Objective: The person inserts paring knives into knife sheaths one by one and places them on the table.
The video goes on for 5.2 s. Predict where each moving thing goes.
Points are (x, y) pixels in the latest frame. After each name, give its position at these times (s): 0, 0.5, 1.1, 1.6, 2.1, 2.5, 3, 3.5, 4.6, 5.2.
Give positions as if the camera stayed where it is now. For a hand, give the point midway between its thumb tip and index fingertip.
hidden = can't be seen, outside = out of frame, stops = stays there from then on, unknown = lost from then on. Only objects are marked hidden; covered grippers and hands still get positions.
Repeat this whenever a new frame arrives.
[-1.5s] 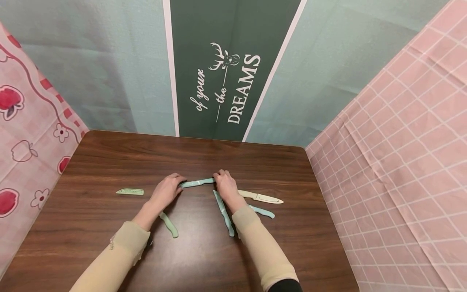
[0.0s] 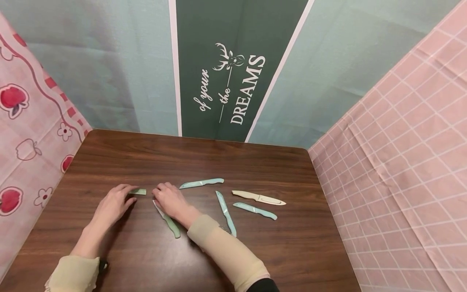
light green paring knife: (168, 220) (168, 220) hidden hidden hidden (164, 218) (164, 219) (164, 219) (165, 218) (173, 212)
light green knife sheath: (136, 191) (138, 191) (138, 194) (139, 196) (141, 199) (146, 197) (151, 197) stops
left hand: (138, 194) (135, 195) (137, 196) (137, 199) (140, 202) (147, 199) (151, 199) stops
right hand: (156, 198) (151, 199) (151, 198) (151, 196) (149, 199) (154, 197) (160, 199) (168, 211) (172, 222) (181, 216)

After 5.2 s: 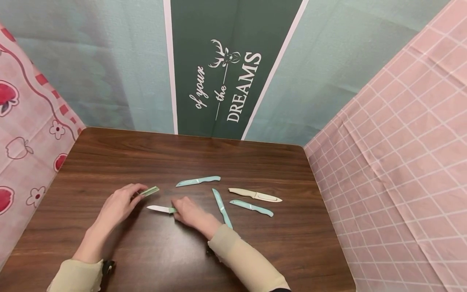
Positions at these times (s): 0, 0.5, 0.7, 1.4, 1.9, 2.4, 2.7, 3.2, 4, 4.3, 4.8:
light green paring knife: (169, 210) (184, 197) (189, 194) (205, 189) (209, 185) (208, 184) (208, 184) (208, 186) (205, 186) (203, 185) (206, 182)
light green knife sheath: (148, 192) (152, 190) (154, 190) (162, 188) (167, 186) (177, 181) stops
left hand: (147, 194) (151, 193) (153, 191) (161, 190) (167, 187) (177, 181) (179, 180) (180, 182) (183, 183) (181, 182) (179, 184)
right hand: (178, 214) (189, 201) (194, 197) (205, 191) (211, 188) (211, 186) (212, 186) (211, 188) (211, 189) (211, 189) (216, 185)

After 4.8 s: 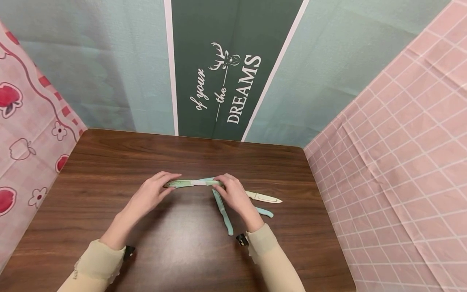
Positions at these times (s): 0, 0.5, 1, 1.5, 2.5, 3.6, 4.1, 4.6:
light green paring knife: (207, 182) (205, 183) (204, 184) (202, 186) (200, 187) (192, 193) (187, 200) (188, 205)
light green knife sheath: (180, 183) (180, 184) (182, 184) (185, 186) (188, 187) (181, 191) (176, 197) (177, 200)
left hand: (179, 184) (176, 186) (177, 186) (181, 187) (184, 188) (176, 192) (172, 197) (172, 200)
right hand: (216, 185) (217, 186) (216, 187) (214, 188) (212, 189) (207, 197) (202, 206) (202, 212)

